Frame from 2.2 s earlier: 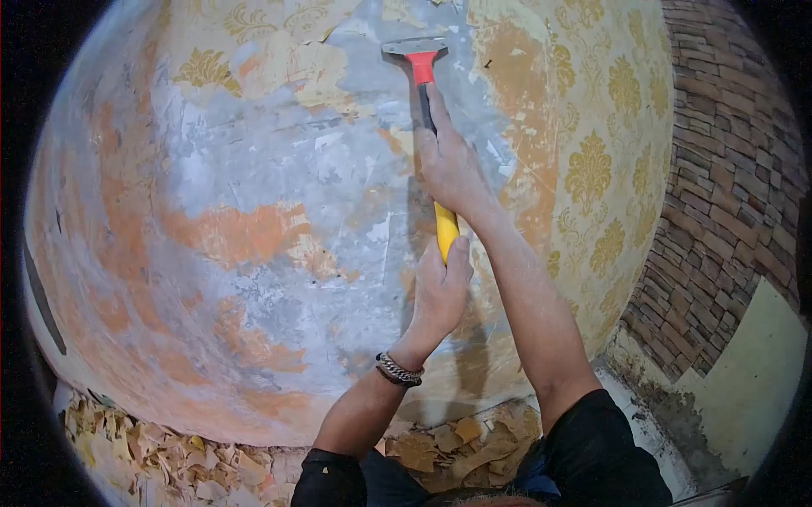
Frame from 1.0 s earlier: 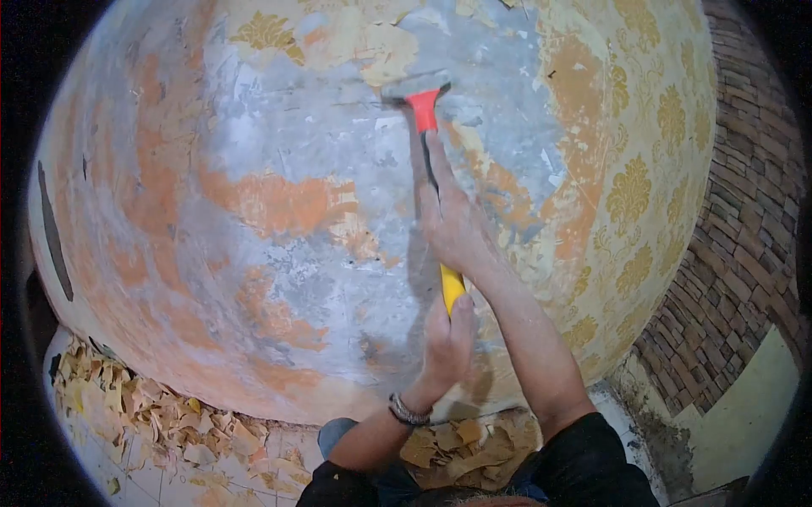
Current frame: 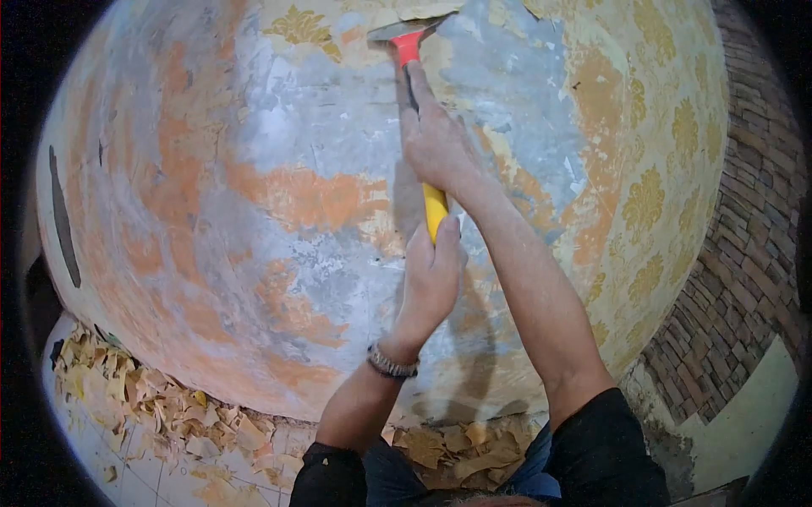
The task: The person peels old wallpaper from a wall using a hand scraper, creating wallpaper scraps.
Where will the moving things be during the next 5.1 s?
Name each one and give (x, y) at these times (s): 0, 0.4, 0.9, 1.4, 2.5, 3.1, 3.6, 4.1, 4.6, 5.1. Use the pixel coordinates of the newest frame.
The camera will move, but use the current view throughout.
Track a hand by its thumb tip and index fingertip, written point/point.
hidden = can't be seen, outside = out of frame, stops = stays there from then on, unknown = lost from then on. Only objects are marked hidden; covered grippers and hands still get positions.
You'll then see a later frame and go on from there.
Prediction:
hand scraper with red neck and black-and-yellow handle: (420, 127) (394, 164) (339, 122) (316, 161) (268, 111) (345, 180) (340, 190) (323, 167) (324, 154) (311, 119)
left hand: (446, 200)/(454, 222) (419, 246)/(430, 262) (372, 216)/(390, 235) (344, 234)/(363, 252) (293, 184)/(320, 204) (378, 264)/(393, 275) (373, 281)/(384, 300) (356, 263)/(369, 285) (352, 231)/(368, 260) (342, 204)/(355, 235)
right hand: (406, 102)/(421, 55) (386, 153)/(382, 105) (335, 126)/(339, 84) (308, 151)/(314, 95) (271, 115)/(278, 74) (341, 176)/(345, 122) (332, 189)/(346, 130) (315, 170)/(331, 112) (313, 145)/(325, 93) (305, 120)/(314, 71)

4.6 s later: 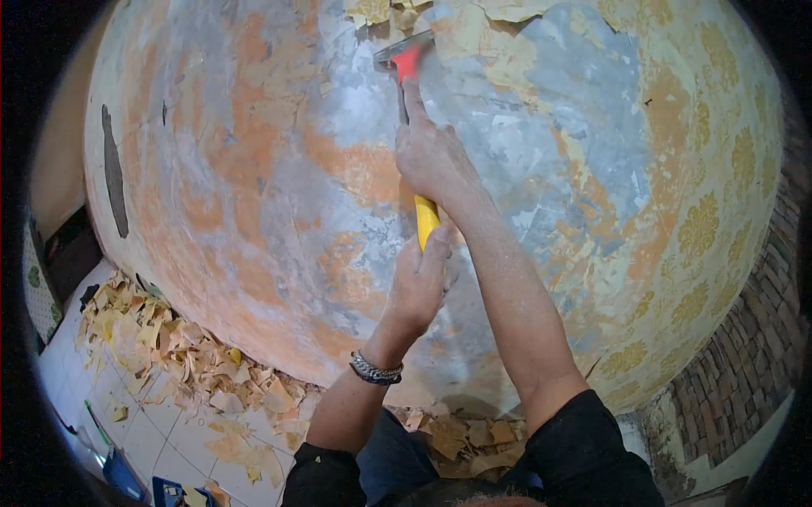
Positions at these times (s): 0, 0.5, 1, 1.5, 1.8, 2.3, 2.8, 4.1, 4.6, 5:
hand scraper with red neck and black-and-yellow handle: (414, 137) (403, 102) (387, 94) (456, 129) (472, 91) (470, 78) (462, 55) (497, 221) (379, 209) (371, 159)
left hand: (436, 213)/(446, 242) (431, 185)/(438, 217) (420, 176)/(426, 202) (478, 222)/(486, 241) (491, 184)/(490, 213) (487, 164)/(488, 195) (484, 155)/(476, 167) (497, 311)/(494, 304) (386, 268)/(362, 240) (371, 212)/(354, 184)
right hand: (402, 126)/(415, 79) (394, 102)/(404, 56) (380, 96)/(392, 52) (447, 128)/(464, 81) (461, 92)/(482, 46) (456, 77)/(476, 36) (450, 56)/(461, 11) (490, 263)/(507, 218) (509, 321)/(513, 280) (566, 317)/(567, 289)

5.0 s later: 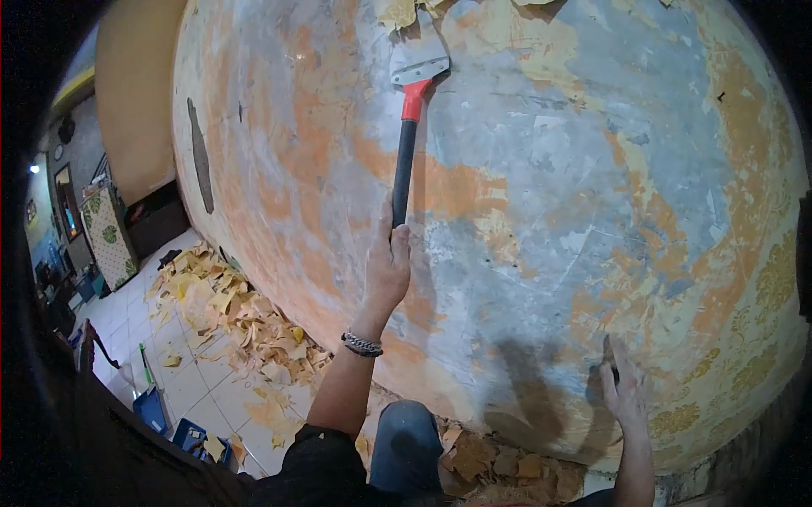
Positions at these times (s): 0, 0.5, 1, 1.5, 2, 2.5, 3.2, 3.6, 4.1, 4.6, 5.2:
hand scraper with red neck and black-and-yellow handle: (405, 165) (375, 84) (322, 91) (326, 80) (325, 68) (334, 33) (345, 82) (361, 35) (372, 97) (393, 64) (386, 28)
left hand: (401, 219)/(388, 189) (370, 140)/(363, 122) (320, 135)/(317, 122) (320, 115)/(318, 101) (321, 102)/(315, 88) (335, 67)/(324, 57) (342, 117)/(335, 102) (359, 65)/(346, 54) (374, 147)/(366, 133) (395, 116)/(384, 98) (381, 74)/(373, 63)
right hand: (608, 364)/(617, 331) (587, 415)/(583, 400) (594, 402)/(592, 388) (605, 382)/(601, 378) stops

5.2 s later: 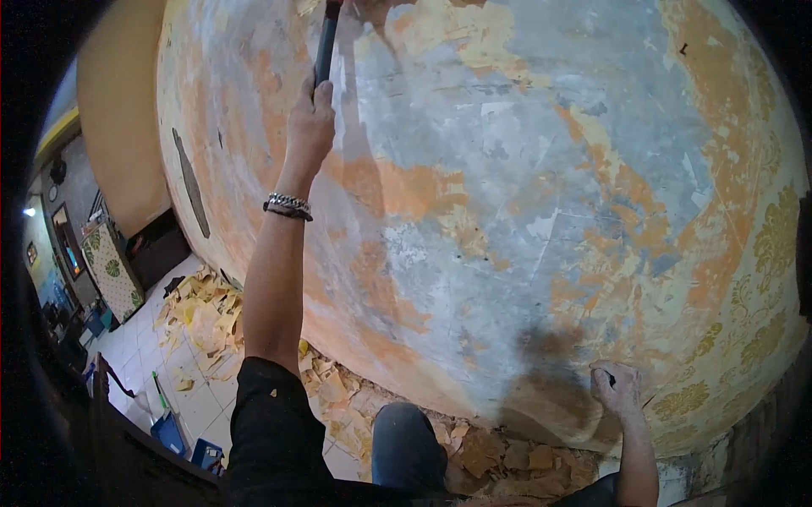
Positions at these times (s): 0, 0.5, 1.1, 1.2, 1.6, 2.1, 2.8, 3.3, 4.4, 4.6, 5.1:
hand scraper with red neck and black-and-yellow handle: (326, 44) (331, 17) (343, 86) (329, 123) (360, 74) (365, 53) (359, 22) (365, 1) (413, 79) (418, 40) (419, 22)
left hand: (326, 90)/(320, 80) (334, 63)/(333, 60) (343, 146)/(334, 125) (340, 182)/(331, 160) (363, 138)/(351, 114) (365, 108)/(354, 88) (359, 64)/(350, 48) (371, 39)/(363, 33) (412, 146)/(393, 116) (420, 110)/(400, 85) (420, 85)/(399, 59)

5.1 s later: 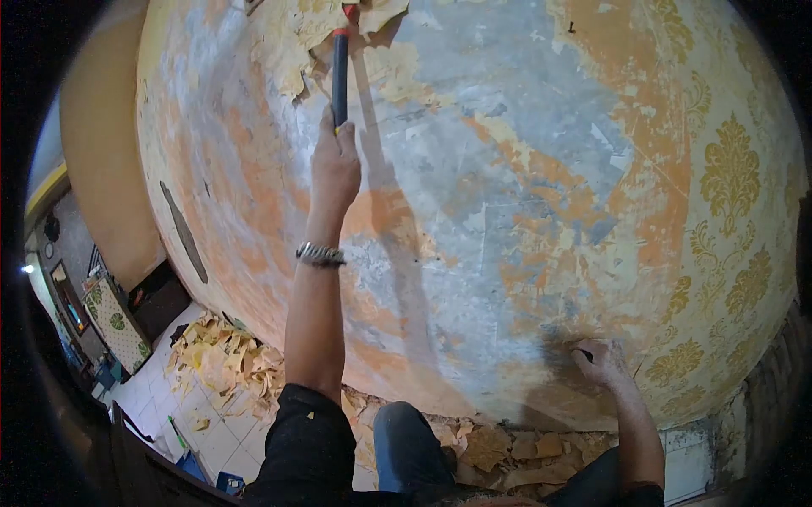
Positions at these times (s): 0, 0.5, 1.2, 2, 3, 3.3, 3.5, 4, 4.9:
hand scraper with red neck and black-and-yellow handle: (340, 77) (345, 104) (338, 79) (332, 39) (378, 136) (369, 106) (364, 53) (383, 51) (411, 105)
left hand: (348, 128)/(332, 109) (349, 159)/(331, 136) (356, 134)/(338, 119) (344, 70)/(335, 66) (387, 188)/(365, 161) (380, 155)/(359, 129) (375, 114)/(355, 93) (396, 101)/(377, 80) (433, 313)/(422, 288)
right hand: (576, 354)/(576, 350) (581, 352)/(580, 351) (582, 354)/(581, 351) (581, 356)/(582, 352) (585, 354)/(585, 352) (586, 356)/(585, 351) (578, 358)/(578, 351) (441, 181)/(456, 135) (418, 128)/(424, 84)

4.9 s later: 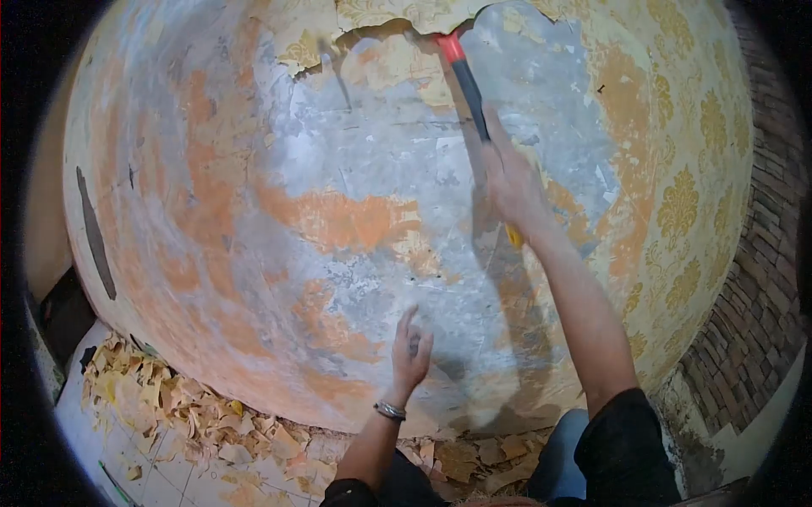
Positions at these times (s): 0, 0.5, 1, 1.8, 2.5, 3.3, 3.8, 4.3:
hand scraper with red neck and black-and-yellow handle: (478, 117) (448, 92) (497, 140) (508, 36) (519, 96) (563, 79) (554, 39) (581, 40)
left hand: (431, 333)/(413, 308) (461, 371)/(458, 355) (469, 379)/(466, 366) (461, 392)/(457, 383) (459, 395)/(455, 385) (461, 406)/(457, 394) stops
right hand: (487, 142)/(492, 100) (455, 104)/(460, 64) (508, 175)/(515, 130) (515, 49)/(520, 24) (528, 118)/(535, 81) (569, 102)/(575, 69) (561, 59)/(568, 33) (583, 63)/(579, 37)

